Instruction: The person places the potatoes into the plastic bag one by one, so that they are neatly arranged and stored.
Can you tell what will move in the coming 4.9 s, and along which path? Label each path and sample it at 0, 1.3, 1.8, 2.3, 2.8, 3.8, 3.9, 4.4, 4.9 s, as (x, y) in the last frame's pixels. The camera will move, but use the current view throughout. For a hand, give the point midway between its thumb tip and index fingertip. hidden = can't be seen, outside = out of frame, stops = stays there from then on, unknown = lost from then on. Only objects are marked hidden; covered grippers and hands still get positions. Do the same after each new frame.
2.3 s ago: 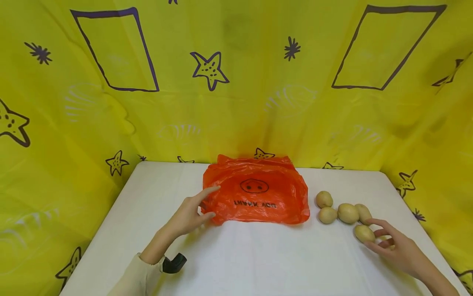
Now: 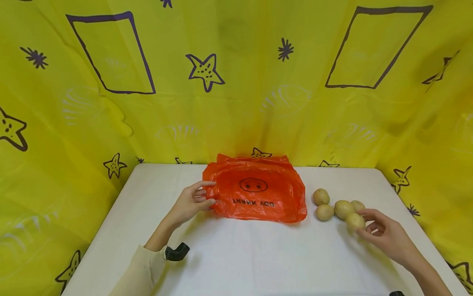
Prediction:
small yellow potato: (355, 222) (332, 212) (315, 209) (298, 206) (272, 204) (242, 196) (240, 194) (234, 191) (231, 190)
right hand: (361, 223) (336, 213) (318, 212) (303, 208) (277, 206) (244, 196) (242, 195) (236, 191) (233, 189)

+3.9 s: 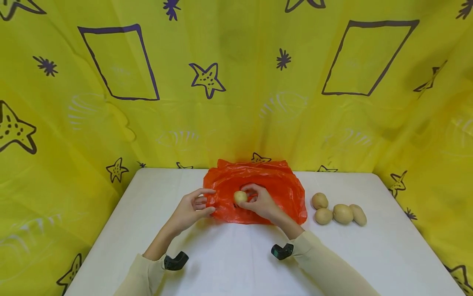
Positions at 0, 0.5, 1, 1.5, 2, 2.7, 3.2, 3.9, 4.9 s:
small yellow potato: (240, 197) (235, 194) (232, 193) stops
right hand: (242, 198) (237, 194) (233, 192) (233, 192) (233, 193) (233, 192) (234, 195) (242, 206) (261, 198)

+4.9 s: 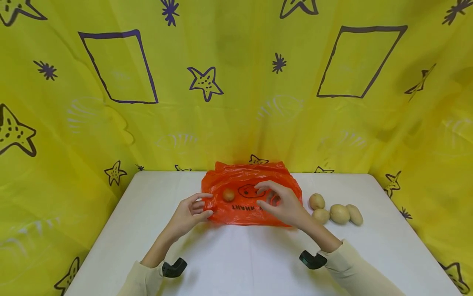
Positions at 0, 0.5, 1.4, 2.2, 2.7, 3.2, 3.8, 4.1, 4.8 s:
right hand: (259, 198) (283, 194) (344, 188) (358, 202) (359, 209) (357, 212) stops

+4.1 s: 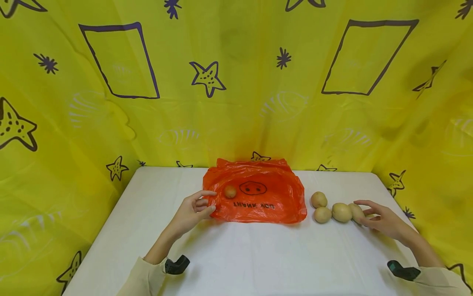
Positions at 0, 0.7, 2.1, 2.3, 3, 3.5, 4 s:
oblong yellow potato: (357, 214) (357, 214) (364, 205) (364, 204) (360, 202) (347, 203) (332, 204)
right hand: (360, 213) (361, 213) (369, 207) (369, 204) (365, 202) (352, 204) (336, 206)

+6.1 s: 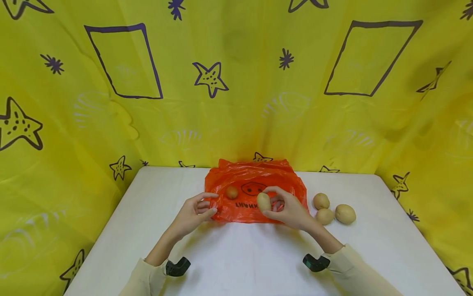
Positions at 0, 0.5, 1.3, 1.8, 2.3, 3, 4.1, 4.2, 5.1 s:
oblong yellow potato: (264, 202) (255, 198) (247, 191) stops
right hand: (266, 204) (257, 199) (250, 190) (246, 190) (245, 190) (245, 190) (250, 196) (251, 197) (263, 207)

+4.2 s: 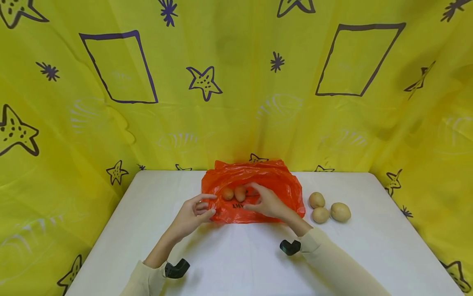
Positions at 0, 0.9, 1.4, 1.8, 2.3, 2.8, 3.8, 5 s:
right hand: (247, 198) (259, 207) (272, 211) (283, 210) (301, 206) (322, 202) (349, 203) (348, 211)

